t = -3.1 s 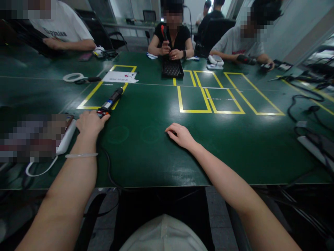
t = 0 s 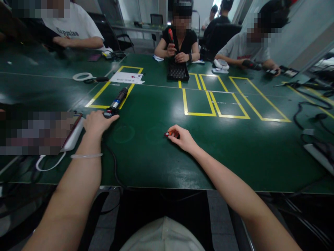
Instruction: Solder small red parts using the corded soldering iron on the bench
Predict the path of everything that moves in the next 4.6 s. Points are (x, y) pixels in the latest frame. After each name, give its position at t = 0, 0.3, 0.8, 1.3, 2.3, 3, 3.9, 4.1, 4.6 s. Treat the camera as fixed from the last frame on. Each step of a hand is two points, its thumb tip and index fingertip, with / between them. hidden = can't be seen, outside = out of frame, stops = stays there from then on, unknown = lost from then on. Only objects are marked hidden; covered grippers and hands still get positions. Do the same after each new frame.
black corded soldering tool with blue and white band: hidden (117, 103) (141, 108) (168, 120) (172, 122) (168, 118) (116, 102) stops
small red and black part: (168, 134) (168, 134) (167, 134) (167, 134) (163, 130) (155, 125) (109, 113) stops

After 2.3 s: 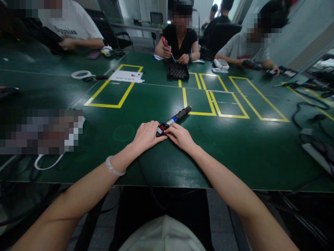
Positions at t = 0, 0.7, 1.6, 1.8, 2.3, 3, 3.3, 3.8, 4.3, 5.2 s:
black corded soldering tool with blue and white band: (173, 121) (168, 117) (116, 100) (113, 100) (115, 100) (115, 100) (115, 100) (115, 100) (115, 100) (118, 102)
small red and black part: (163, 129) (155, 124) (109, 111) (108, 111) (108, 110) (151, 121) (159, 129) (165, 137) (169, 133) (169, 133)
left hand: (166, 136)/(159, 129) (157, 129)/(151, 123) (114, 114)/(98, 111) (113, 113)/(101, 108) (113, 111)/(106, 110) (151, 121)/(150, 120) (160, 132)/(158, 132) (165, 141)/(161, 138) (123, 112)/(113, 105) (119, 118)/(108, 115)

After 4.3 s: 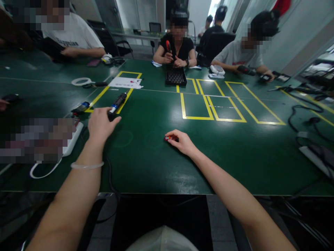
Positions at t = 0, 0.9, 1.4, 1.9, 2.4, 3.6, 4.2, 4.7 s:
black corded soldering tool with blue and white band: (115, 107) (117, 109) (148, 116) (172, 126) (172, 126) (140, 114) (122, 109) (122, 109)
small red and black part: (167, 139) (167, 138) (167, 137) (166, 137) (165, 135) (130, 123) (111, 117) (114, 115)
left hand: (122, 118)/(113, 111) (118, 124)/(107, 121) (145, 131)/(139, 124) (163, 142)/(160, 132) (164, 142)/(161, 132) (135, 125)/(127, 121) (120, 118)/(107, 113) (120, 115)/(119, 114)

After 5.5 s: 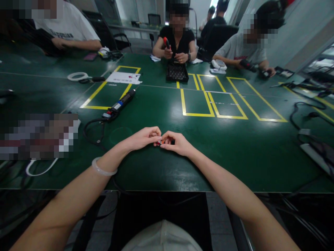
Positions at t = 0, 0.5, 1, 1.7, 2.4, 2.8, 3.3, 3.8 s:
small red and black part: (159, 142) (163, 136) (164, 136) (162, 139) (165, 137) stops
left hand: (163, 138)/(160, 139) (163, 134)/(160, 142) (163, 139)/(163, 137) (163, 143)/(163, 142) (164, 141)/(164, 140) (164, 139)/(164, 135) (163, 137)/(165, 133) (164, 138)/(163, 136)
right hand: (160, 147)/(161, 142) (166, 140)/(164, 137) (165, 140)/(165, 136) (163, 142)/(162, 139) (166, 140)/(164, 138) (166, 138)/(167, 135) (168, 133)/(168, 135) (166, 138)/(168, 135)

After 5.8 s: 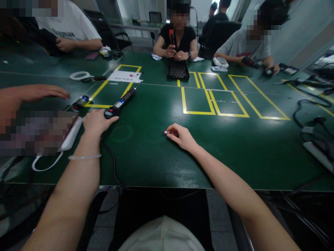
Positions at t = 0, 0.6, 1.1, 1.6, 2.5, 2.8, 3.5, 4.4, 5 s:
black corded soldering tool with blue and white band: hidden (126, 103) (129, 104) (146, 107) (172, 121) (172, 121) (171, 119) (118, 102) (117, 102)
small red and black part: (166, 132) (166, 133) (166, 132) (166, 132) (165, 131) (165, 130) (162, 128) (111, 112) (115, 111)

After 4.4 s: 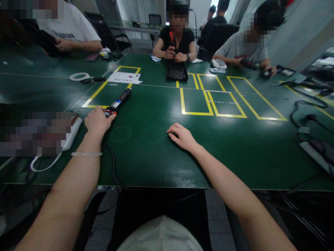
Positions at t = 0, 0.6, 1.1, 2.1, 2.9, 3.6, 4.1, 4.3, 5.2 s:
black corded soldering tool with blue and white band: (117, 103) (116, 102) (116, 102) (116, 102) (116, 102) (115, 103) (133, 106) (146, 109) (170, 121)
small red and black part: (110, 113) (113, 112) (146, 115) (165, 130) (165, 132) (166, 132) (165, 133) (165, 133) (164, 129)
left hand: (116, 115)/(103, 113) (116, 114)/(110, 112) (144, 116)/(146, 115) (165, 133)/(164, 132) (164, 132)/(162, 135) (117, 117)/(105, 116) (132, 121)/(124, 117) (143, 124)/(137, 119) (162, 137)/(158, 128)

